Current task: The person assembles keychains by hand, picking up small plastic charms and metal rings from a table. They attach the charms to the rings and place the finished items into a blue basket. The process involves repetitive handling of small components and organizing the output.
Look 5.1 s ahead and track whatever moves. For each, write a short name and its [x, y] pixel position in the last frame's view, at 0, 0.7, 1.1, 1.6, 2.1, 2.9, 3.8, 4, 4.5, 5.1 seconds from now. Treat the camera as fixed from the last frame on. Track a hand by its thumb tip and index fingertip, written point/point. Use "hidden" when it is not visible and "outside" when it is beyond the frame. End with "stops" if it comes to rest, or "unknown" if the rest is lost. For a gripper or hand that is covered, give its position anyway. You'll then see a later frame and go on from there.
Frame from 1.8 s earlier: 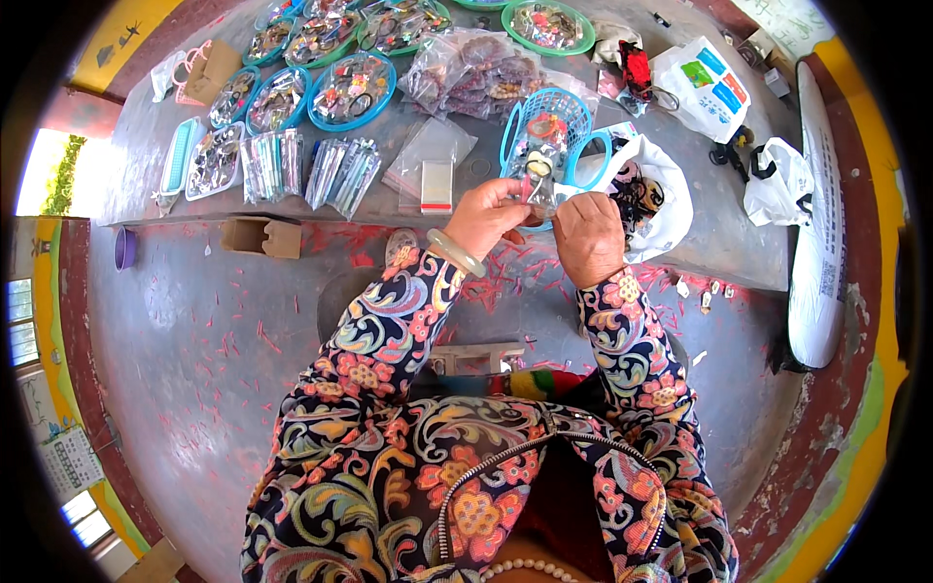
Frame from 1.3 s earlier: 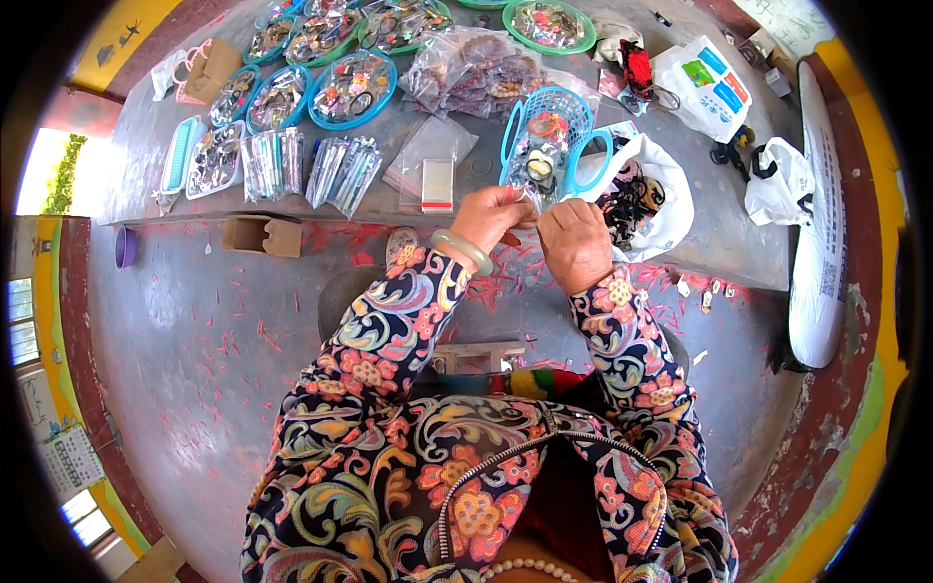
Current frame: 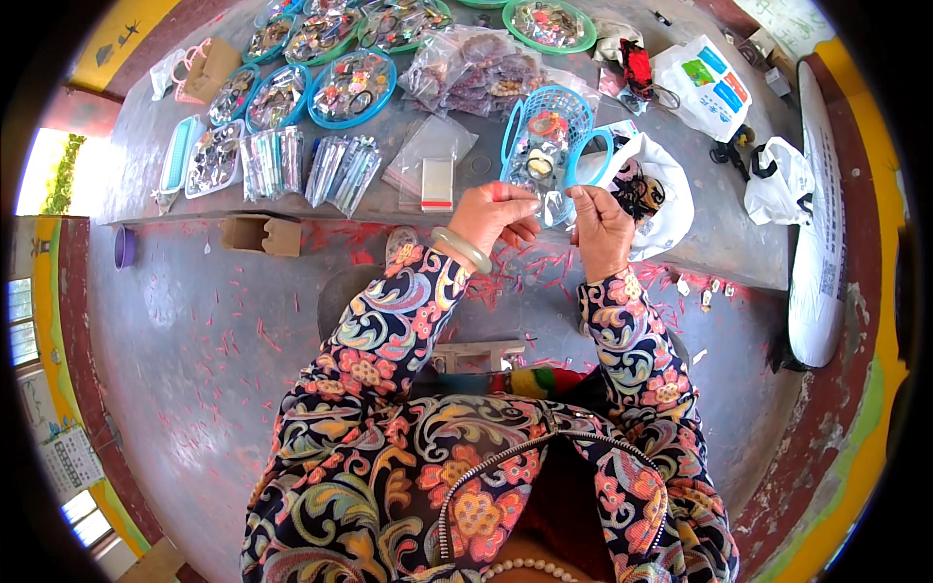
small clear zip bag with red strip: [551, 206] [524, 217] [532, 234] [535, 193] [534, 205] [536, 206] [532, 205] [534, 209] [521, 195] [527, 202]
left hand: [528, 199]/[531, 203] [519, 224]/[515, 219] [530, 227]/[527, 226] [527, 203]/[523, 182] [529, 213]/[544, 191] [527, 198]/[542, 196] [530, 210]/[536, 191] [525, 211]/[537, 204] [508, 199]/[518, 194] [513, 203]/[523, 198]
right hand: [578, 190]/[573, 189] [536, 246]/[536, 232] [533, 252]/[537, 242] [578, 195]/[554, 204] [571, 202]/[541, 204] [556, 214]/[535, 225] [552, 231]/[555, 227] [543, 239]/[542, 231] [610, 195]/[606, 186] [613, 195]/[621, 186]

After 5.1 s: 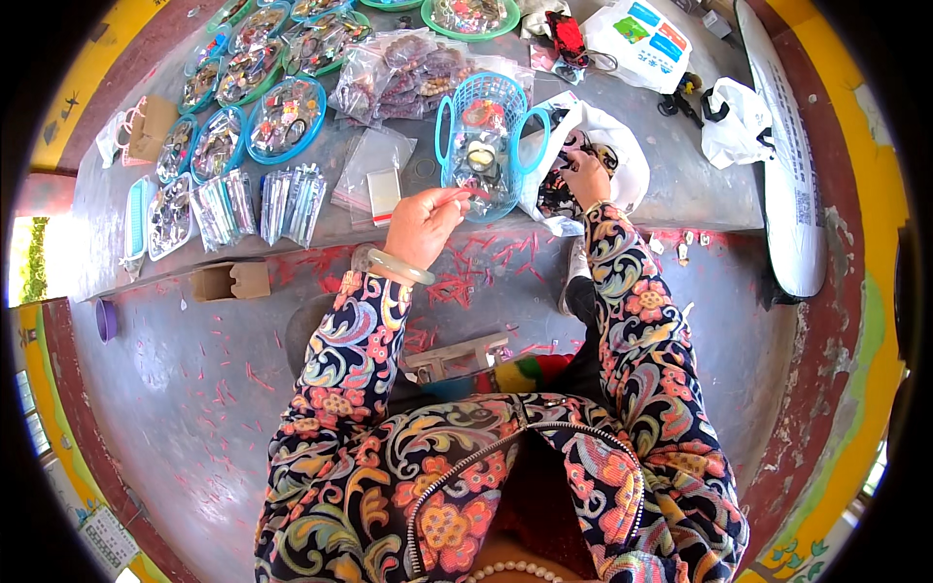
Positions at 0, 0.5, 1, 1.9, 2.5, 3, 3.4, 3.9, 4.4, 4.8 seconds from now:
dark elastic loop with charms: hidden hidden hidden hidden hidden hidden [596, 157] [558, 186] [511, 194] [513, 193]
pale pink scrunchie: [577, 143] [586, 144] [593, 131] [573, 156] [573, 141] stops
left hand: [454, 202]/[464, 195] [458, 202]/[467, 196] [465, 202]/[476, 195] [468, 203]/[485, 199] [466, 204]/[483, 201] [466, 204]/[481, 202] [467, 202]/[480, 199] [470, 202]/[490, 198] [462, 195]/[481, 186] [458, 195]/[479, 190]
right hand: [564, 169]/[571, 159] [595, 149]/[591, 147] [631, 134]/[606, 123] [600, 146]/[588, 151] [562, 178]/[558, 174] [556, 190]/[554, 184] [591, 157]/[590, 156] [545, 178]/[539, 177] [508, 186]/[498, 177] [508, 188]/[498, 187]

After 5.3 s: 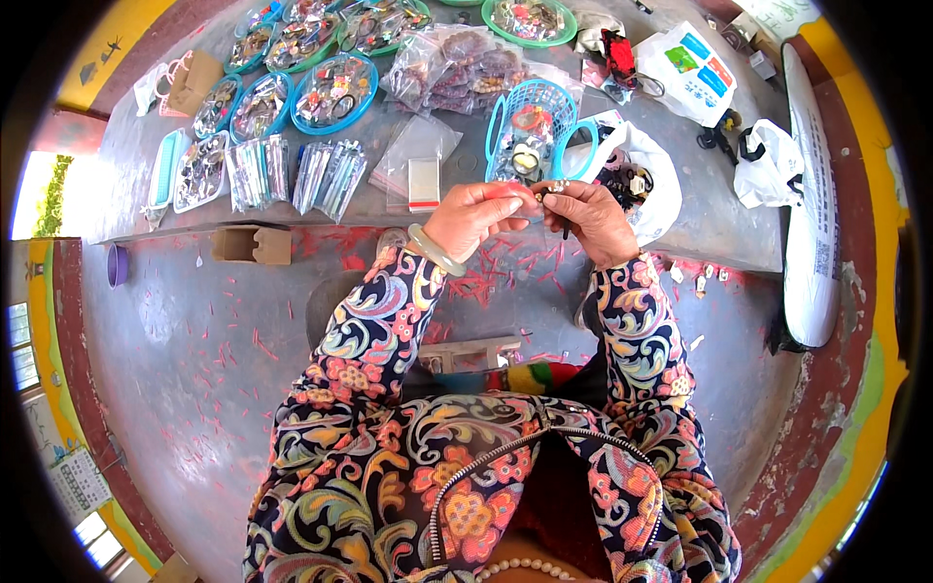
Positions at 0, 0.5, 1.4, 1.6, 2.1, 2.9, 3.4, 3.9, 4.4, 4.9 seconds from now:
small clear zip bag with red strip: [513, 197] [509, 191] [510, 200] [513, 203] [520, 215] [508, 189] [511, 189] [515, 201] [511, 206] [515, 210]
dark elastic loop with charms: [551, 201] [544, 194] [556, 205] [559, 210] [555, 223] [545, 187] [549, 199] [566, 178] [528, 197] [523, 206]
left hand: [512, 199]/[527, 199] [501, 191]/[519, 192] [508, 202]/[525, 204] [511, 206]/[527, 208] [515, 216]/[527, 219] [498, 189]/[515, 187] [497, 188]/[517, 187] [511, 201]/[518, 208] [509, 205]/[511, 217] [513, 208]/[517, 212]
right hand: [552, 198]/[536, 191] [555, 198]/[548, 194] [565, 189]/[550, 184] [566, 188]/[552, 182] [556, 223]/[550, 209] [562, 194]/[546, 187] [552, 196]/[542, 186] [563, 185]/[563, 174] [544, 202]/[540, 190] [543, 205]/[535, 192]

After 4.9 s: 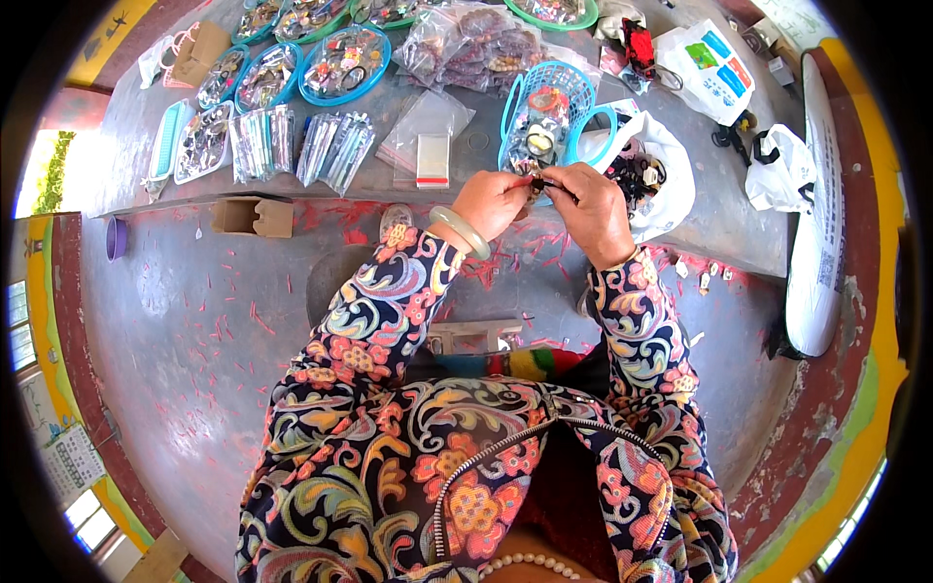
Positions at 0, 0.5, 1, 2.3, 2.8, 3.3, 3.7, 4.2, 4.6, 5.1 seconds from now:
small clear zip bag with red strip: [528, 191] [530, 192] [535, 190] [532, 192] [533, 195] [535, 198] [536, 203] [555, 166] [542, 175] [545, 186]
dark elastic loop with charms: [538, 187] [538, 193] [539, 197] [541, 199] [538, 204] [533, 210] [530, 221] [565, 166] [551, 177] [550, 188]
left hand: [526, 189]/[530, 194] [523, 183]/[536, 187] [526, 184]/[537, 186] [526, 174]/[539, 178] [529, 176]/[542, 184] [527, 173]/[542, 179] [532, 182]/[544, 189] [517, 157]/[520, 150] [528, 187]/[535, 174] [535, 200]/[544, 186]
right hand: [558, 187]/[551, 174] [558, 189]/[548, 181] [551, 192]/[545, 186] [556, 193]/[552, 172] [556, 188]/[555, 179] [542, 205]/[537, 191] [535, 224]/[528, 210] [571, 163]/[561, 152] [553, 188]/[542, 175] [551, 201]/[537, 184]

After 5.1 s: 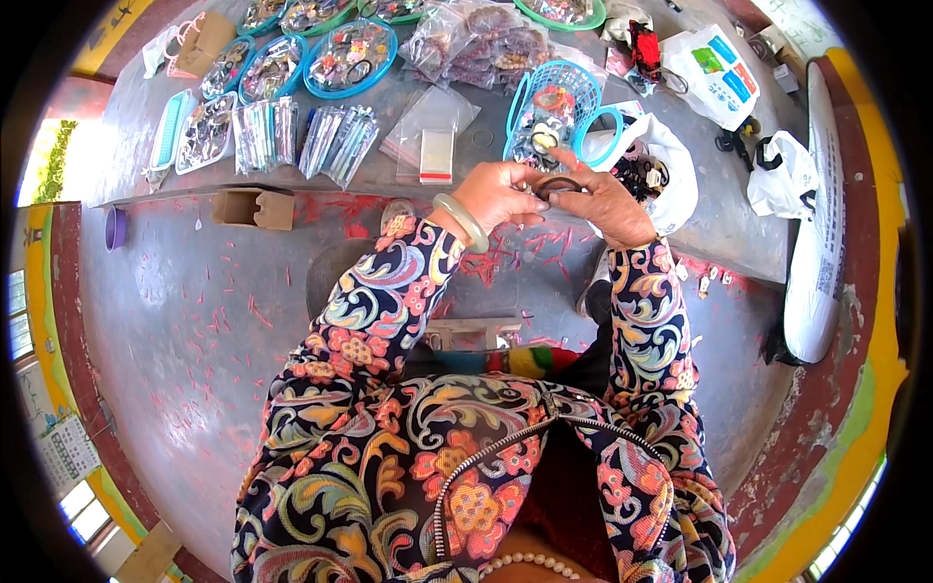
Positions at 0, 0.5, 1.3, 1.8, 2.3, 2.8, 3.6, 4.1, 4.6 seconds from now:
small clear zip bag with red strip: [551, 185] [547, 166] [563, 159] [566, 167] [546, 152] [549, 156] [546, 147] [541, 150] [552, 171]
dark elastic loop with charms: [555, 187] [545, 170] [564, 167] [567, 173] [547, 152] [552, 156] [549, 150] [542, 157] [552, 179]
left hand: [541, 199]/[549, 184] [526, 165]/[537, 163] [532, 166]/[541, 173] [541, 180]/[547, 184] [528, 168]/[529, 168] [539, 174]/[545, 177] [532, 168]/[537, 168] [539, 181]/[545, 177] [549, 197]/[556, 189]
right hand: [556, 200]/[542, 183] [584, 157]/[576, 144] [590, 150]/[576, 143] [590, 150]/[576, 146] [577, 156]/[568, 151] [580, 156]/[572, 153] [572, 159]/[565, 162] [570, 159]/[561, 163] [577, 157]/[569, 156]

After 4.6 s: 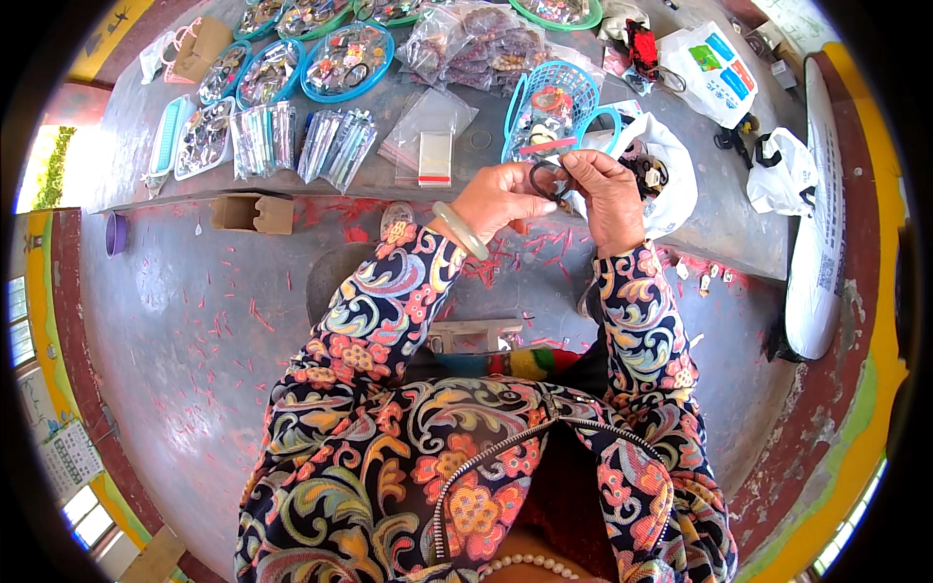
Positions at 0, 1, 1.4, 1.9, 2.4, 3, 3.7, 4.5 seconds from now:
small clear zip bag with red strip: [550, 172] [541, 173] [547, 177] [543, 178] [544, 175] [541, 185] [544, 193] [544, 181]
left hand: [547, 198]/[554, 190] [527, 161]/[538, 161] [532, 162]/[545, 161] [530, 162]/[544, 159] [524, 160]/[537, 158] [536, 183]/[544, 169] [536, 190]/[543, 183] [528, 174]/[531, 171]
right hand: [574, 158]/[566, 158] [565, 163]/[558, 161] [566, 165]/[561, 161] [570, 162]/[563, 165] [578, 158]/[574, 161] [553, 180]/[553, 170] [552, 185]/[554, 178] [576, 176]/[577, 169]

